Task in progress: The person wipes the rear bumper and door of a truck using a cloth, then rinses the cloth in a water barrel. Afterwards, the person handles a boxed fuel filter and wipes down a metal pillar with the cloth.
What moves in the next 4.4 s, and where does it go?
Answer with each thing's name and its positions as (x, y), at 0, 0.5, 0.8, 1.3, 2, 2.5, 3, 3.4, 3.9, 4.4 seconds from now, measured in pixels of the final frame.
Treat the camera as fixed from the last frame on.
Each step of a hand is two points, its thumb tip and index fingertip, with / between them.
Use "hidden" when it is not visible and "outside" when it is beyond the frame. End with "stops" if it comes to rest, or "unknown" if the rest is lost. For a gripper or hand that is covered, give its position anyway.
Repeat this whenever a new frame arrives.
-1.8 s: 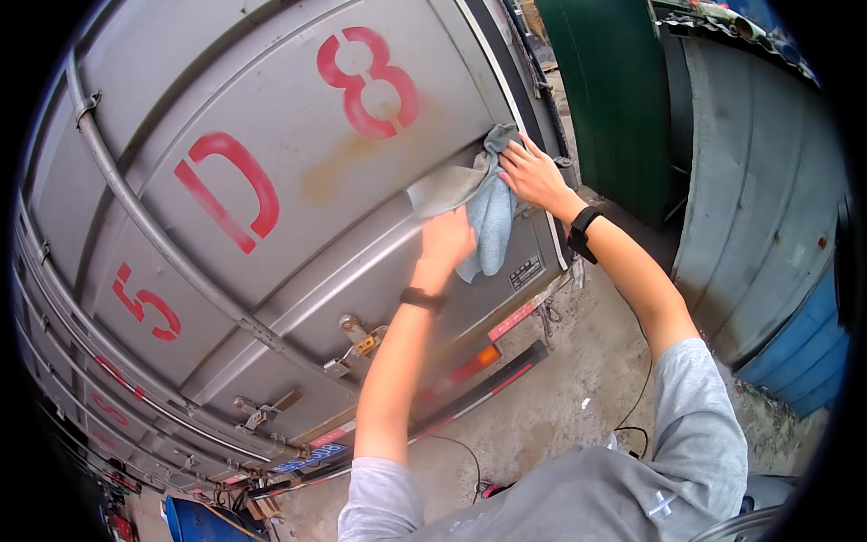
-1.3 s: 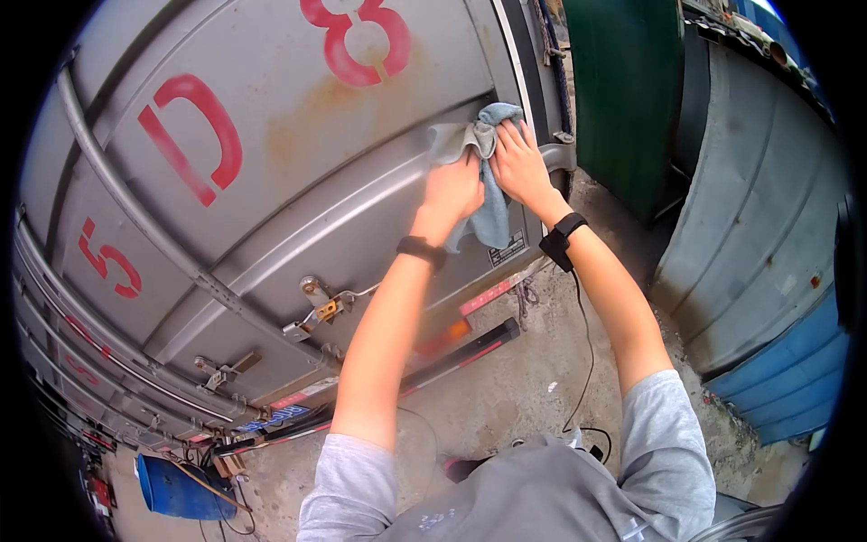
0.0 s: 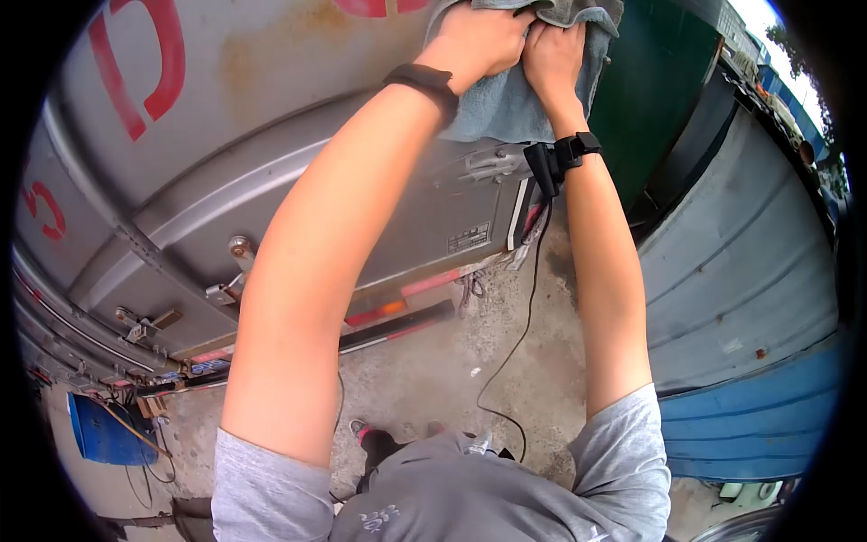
blue-grey cleaning cloth: (522, 75) (524, 156) (477, 160) (348, 176) (426, 231) (421, 266) (325, 292) (314, 312) (401, 328) (363, 397)
left hand: (521, 27)/(527, 12) (519, 172)/(519, 141) (472, 193)/(473, 169) (339, 217)/(328, 181) (417, 275)/(413, 243) (398, 285)/(399, 270) (323, 312)/(304, 300) (324, 335)/(311, 313) (416, 363)/(415, 340) (247, 453)/(239, 443)
right hand: (539, 21)/outside (511, 161)/(521, 134) (466, 178)/(475, 149) (341, 198)/(337, 172) (437, 243)/(439, 231) (438, 271)/(439, 256) (337, 314)/(329, 304) (332, 335)/(325, 322) (423, 343)/(425, 315) (362, 372)/(357, 361)

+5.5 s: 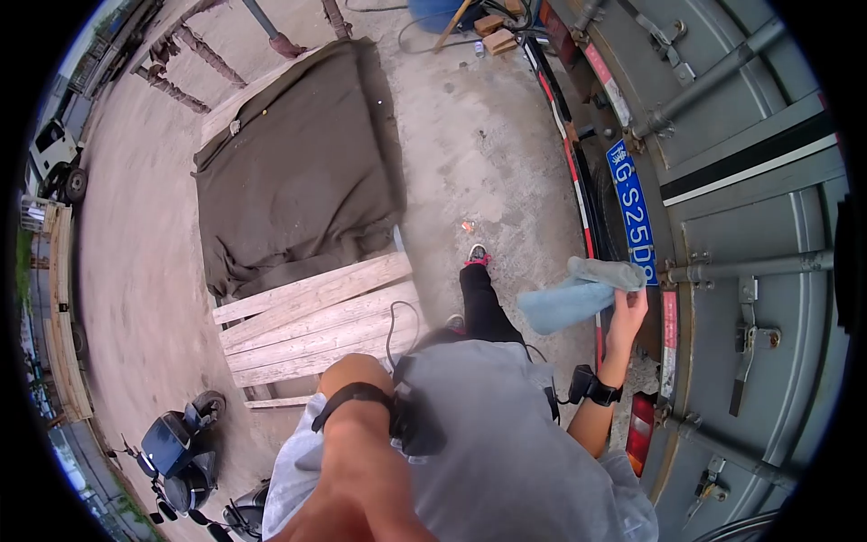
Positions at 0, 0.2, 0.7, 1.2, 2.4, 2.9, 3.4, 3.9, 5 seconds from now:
blue-grey cleaning cloth: (580, 293) (593, 247) (562, 85) outside outside outside outside outside outside
left hand: outside (577, 442)/(636, 406) outside outside outside outside outside outside outside
right hand: (617, 283)/(626, 268) (617, 241)/(624, 228) (577, 80)/(580, 72) outside outside outside outside outside outside

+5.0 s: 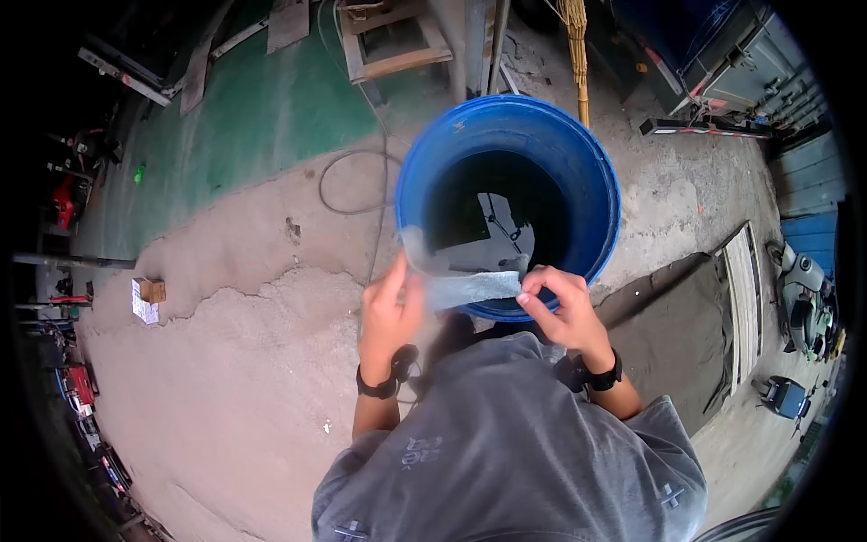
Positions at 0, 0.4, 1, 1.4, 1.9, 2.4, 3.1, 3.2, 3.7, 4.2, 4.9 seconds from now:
blue-grey cleaning cloth: (461, 285) (438, 313) (477, 302) (475, 303) (427, 272) (413, 229) (407, 217) (405, 213) (406, 213) (389, 212) (311, 73)
left hand: (414, 279)/(408, 240) (389, 295)/(387, 268) (464, 326)/(469, 306) (451, 308)/(461, 292) (405, 255)/(415, 246) (419, 214)/(428, 207) (405, 233)/(423, 222) (405, 234)/(422, 223) (402, 230)/(415, 221) (381, 219)/(387, 219) (294, 67)/(298, 60)
right hand: (521, 295)/(526, 291) (498, 322)/(504, 318) (481, 317)/(484, 305) (468, 316)/(476, 297) (414, 274)/(425, 259) (411, 246)/(416, 234) (396, 239)/(417, 237) (396, 240)/(416, 241) (410, 228)/(415, 241) (401, 213)/(405, 227) (338, 77)/(332, 81)

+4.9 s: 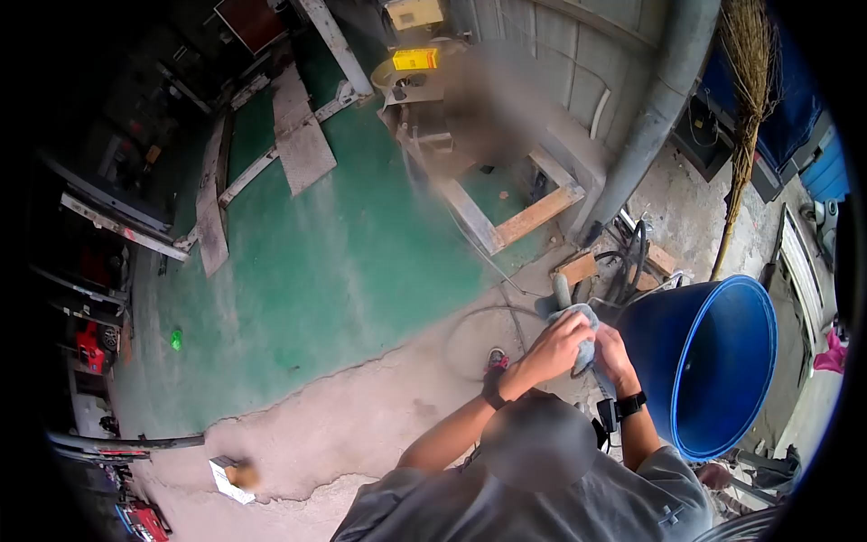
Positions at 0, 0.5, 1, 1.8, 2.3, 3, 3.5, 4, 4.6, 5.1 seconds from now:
blue-grey cleaning cloth: (576, 333) (425, 281) (375, 255) (231, 222) (226, 176) (318, 49) (339, 51) (366, 35) (408, 66) (373, 79)
yellow fuel filter box: (416, 60) (416, 60) (416, 60) (416, 60) (416, 60) (416, 60) (416, 60) (416, 60) (418, 59) (429, 71)
left hand: (575, 344)/(588, 337) (403, 306)/(412, 279) (375, 286)/(380, 271) (239, 232)/(243, 235) (209, 196)/(212, 194) (295, 63)/(296, 57) (305, 56)/(306, 53) (319, 38)/(322, 35) (391, 48)/(397, 37) (409, 64)/(413, 52)
right hand: (597, 323)/(584, 325) (445, 281)/(438, 276) (365, 238)/(361, 229) (221, 198)/(220, 194) (244, 161)/(247, 154) (334, 54)/(343, 42) (360, 62)/(362, 60) (371, 62)/(375, 61) (399, 69)/(408, 68) (373, 74)/(384, 75)

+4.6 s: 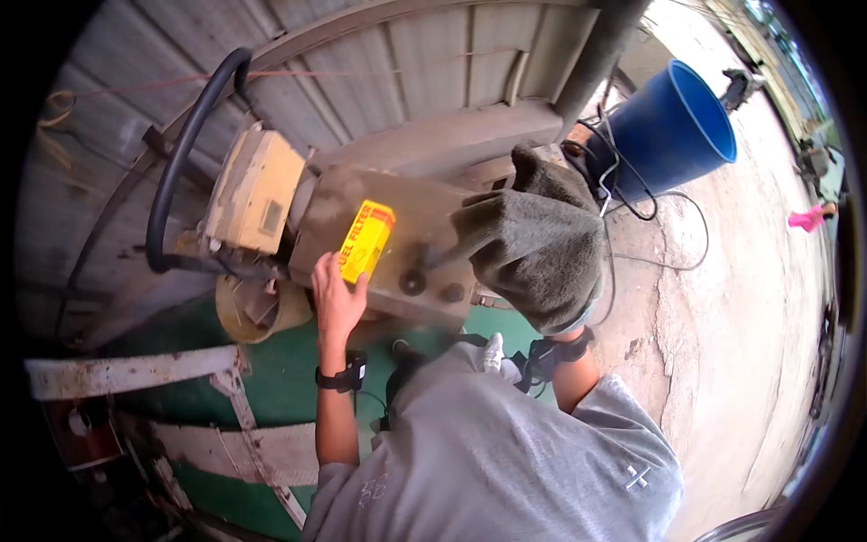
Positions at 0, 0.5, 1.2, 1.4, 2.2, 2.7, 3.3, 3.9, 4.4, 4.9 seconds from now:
blue-grey cleaning cloth: (535, 244) (603, 304) (524, 301) (523, 300) (497, 295) (455, 347) (460, 310) (420, 359) (440, 355) (403, 338)
yellow fuel filter box: (366, 241) (359, 240) (491, 226) (495, 227) (425, 338) (413, 357) (399, 305) (349, 280) (382, 336) (274, 391)
left hand: (360, 276)/(336, 254) (363, 262)/(338, 245) (468, 292)/(441, 259) (479, 301)/(455, 274) (406, 421)/(379, 401) (405, 439)/(374, 417) (370, 439)/(337, 415) (341, 420)/(305, 410) (298, 442)/(255, 377) (246, 458)/(210, 445)
right hand: (542, 260)/(548, 244) (582, 305)/(596, 283) (484, 295)/(492, 268) (484, 297)/(485, 272) (488, 321)/(476, 292) (425, 351)/(411, 319) (450, 288)/(414, 281) (397, 359)/(372, 349) (411, 342)/(386, 329) (412, 332)/(388, 313)

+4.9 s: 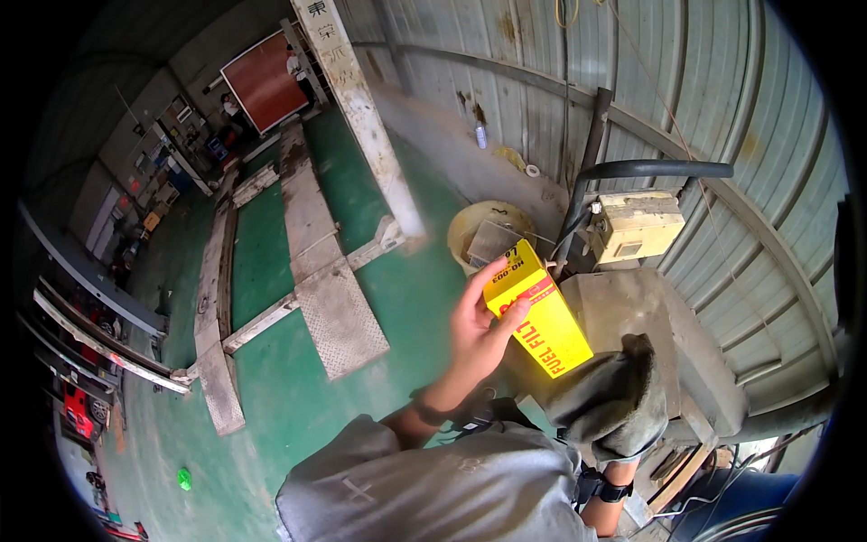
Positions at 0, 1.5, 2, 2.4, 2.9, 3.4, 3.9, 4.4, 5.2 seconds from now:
blue-grey cleaning cloth: (610, 400) (656, 413) (615, 400) (612, 402) (602, 402) (581, 392) (666, 466) (657, 518) (467, 474)
yellow fuel filter box: (536, 309) (636, 381) (650, 346) (651, 346) (636, 347) (588, 330) (640, 304) (646, 325) (605, 349)
left hand: (524, 305)/(509, 260) (570, 423)/(585, 367) (595, 410)/(604, 350) (597, 391)/(611, 343) (574, 385)/(591, 346) (555, 353)/(555, 321) (626, 322)/(613, 289) (629, 347)/(631, 310) (440, 485)/(438, 478)
right hand: (624, 404)/(621, 380) (658, 394)/(659, 378) (609, 380)/(622, 355) (606, 382)/(627, 357) (581, 399)/(604, 364) (564, 383)/(593, 353) (663, 464)/(683, 450) (673, 515)/(680, 500) (468, 463)/(479, 448)

